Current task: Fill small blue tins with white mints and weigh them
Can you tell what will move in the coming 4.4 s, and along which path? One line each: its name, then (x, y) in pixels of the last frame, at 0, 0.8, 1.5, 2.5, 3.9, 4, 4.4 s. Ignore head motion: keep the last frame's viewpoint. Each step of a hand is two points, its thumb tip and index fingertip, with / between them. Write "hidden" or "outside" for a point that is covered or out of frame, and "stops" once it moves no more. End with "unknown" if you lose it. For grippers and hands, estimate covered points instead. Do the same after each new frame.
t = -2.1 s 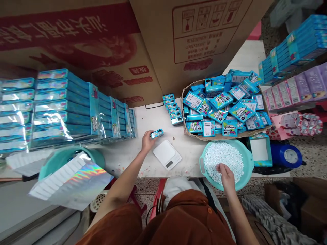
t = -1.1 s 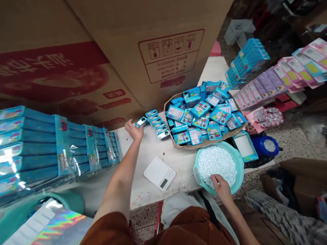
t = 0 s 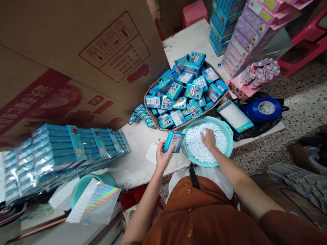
small blue mint tin: (174, 142) (189, 146) (206, 146) (208, 146) (210, 144) stops
left hand: (173, 146)/(170, 142) (193, 150)/(187, 143) (205, 152)/(208, 142) (212, 149)/(211, 140) (211, 147)/(211, 138) stops
right hand: (202, 133)/(204, 129) (203, 132)/(202, 135) (219, 128)/(216, 136) (222, 130)/(216, 139) (223, 131)/(211, 137) stops

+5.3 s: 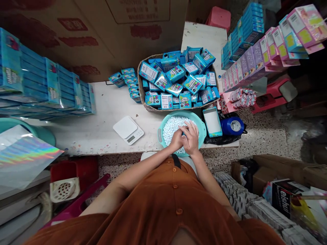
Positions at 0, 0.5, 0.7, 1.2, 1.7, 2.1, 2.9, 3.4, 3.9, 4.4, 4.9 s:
small blue mint tin: (183, 134) (173, 131) (173, 133) (174, 133) (179, 138) (179, 137) (181, 138) (181, 135) (176, 136) (176, 135) (179, 138)
left hand: (188, 136)/(190, 129) (175, 135)/(173, 128) (174, 136)/(172, 129) (175, 137)/(174, 130) (178, 141)/(182, 133) (179, 140)/(181, 133) (182, 141)/(183, 133) (182, 140)/(182, 132) (178, 139)/(176, 132) (177, 138)/(176, 131) (178, 141)/(181, 134)
right hand: (184, 136)/(179, 129) (179, 133)/(183, 128) (174, 137)/(178, 132) (191, 123)/(189, 128) (192, 121)/(188, 126) (188, 127)/(183, 128) (190, 130)/(184, 136) (205, 130)/(192, 135) (179, 136)/(182, 131) (186, 129)/(184, 133) (195, 123)/(188, 129)

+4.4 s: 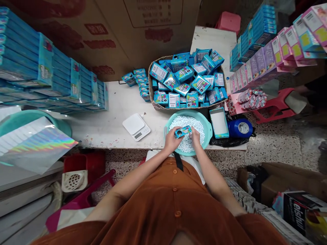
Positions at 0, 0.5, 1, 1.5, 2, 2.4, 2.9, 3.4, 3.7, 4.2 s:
small blue mint tin: (182, 132) (185, 136) (186, 137) (185, 136) (129, 101) (126, 91) (129, 88) (127, 80) stops
left hand: (183, 136)/(182, 129) (184, 138)/(187, 132) (186, 140)/(189, 133) (186, 139)/(188, 132) (131, 102)/(124, 98) (128, 92)/(121, 89) (131, 85)/(125, 89) (124, 78)/(128, 82) (164, 97)/(165, 94) (175, 102)/(175, 95)
right hand: (192, 128)/(190, 132) (202, 120)/(195, 126) (206, 121)/(199, 129) (206, 120)/(201, 128) (202, 131)/(201, 138) (199, 134)/(198, 142) (194, 135)/(194, 142) (189, 135)/(189, 139) (185, 134)/(185, 136) (193, 127)/(197, 125)

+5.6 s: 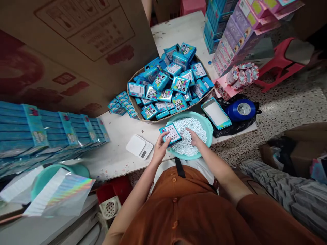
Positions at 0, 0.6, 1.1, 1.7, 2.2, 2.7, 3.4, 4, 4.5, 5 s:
small blue mint tin: (171, 133) (177, 143) (184, 142) (183, 141) (183, 141) (185, 139) (185, 138) (184, 138) (186, 139) (187, 142)
left hand: (171, 140)/(168, 133) (175, 145)/(174, 142) (185, 149)/(181, 140) (187, 148)/(183, 138) (187, 146)/(183, 137) (188, 146)/(184, 137) (188, 144)/(183, 136) (189, 144)/(183, 135) (189, 145)/(183, 136) (189, 147)/(184, 137)
right hand: (187, 128)/(184, 132) (197, 123)/(194, 127) (199, 121)/(196, 128) (199, 119)/(195, 128) (199, 119)/(194, 129) (199, 119)/(195, 129) (198, 120)/(193, 127) (201, 120)/(192, 127) (197, 120)/(194, 130) (207, 119)/(200, 131)

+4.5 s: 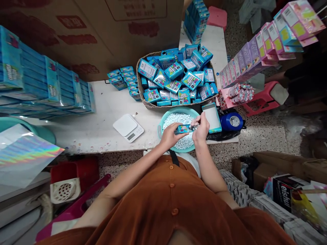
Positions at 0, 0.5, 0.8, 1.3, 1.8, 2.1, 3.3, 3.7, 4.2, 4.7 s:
small blue mint tin: (184, 129) (185, 132) (182, 131) (175, 132) (177, 132) (175, 131) (171, 134) (177, 132) (172, 130) (171, 132)
left hand: (188, 134)/(184, 125) (187, 135)/(185, 126) (184, 136)/(182, 128) (177, 137)/(174, 129) (179, 136)/(176, 128) (179, 136)/(176, 127) (175, 138)/(171, 131) (176, 137)/(173, 130) (176, 137)/(173, 129) (177, 139)/(176, 130)
right hand: (204, 112)/(197, 121) (214, 112)/(205, 122) (207, 114)/(200, 123) (194, 117)/(193, 123) (198, 117)/(186, 121) (191, 122)/(176, 123) (180, 129)/(181, 134) (193, 113)/(191, 117) (192, 116)/(187, 122) (196, 121)/(189, 126)

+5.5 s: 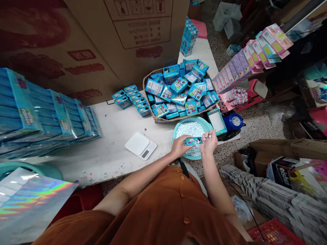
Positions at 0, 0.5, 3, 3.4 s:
small blue mint tin: (193, 142) (153, 129) (133, 107) (133, 107)
left hand: (196, 146)/(194, 138) (161, 134)/(157, 128) (189, 140)/(185, 133) (184, 136)/(177, 134)
right hand: (217, 129)/(211, 135) (207, 137)/(207, 142) unknown

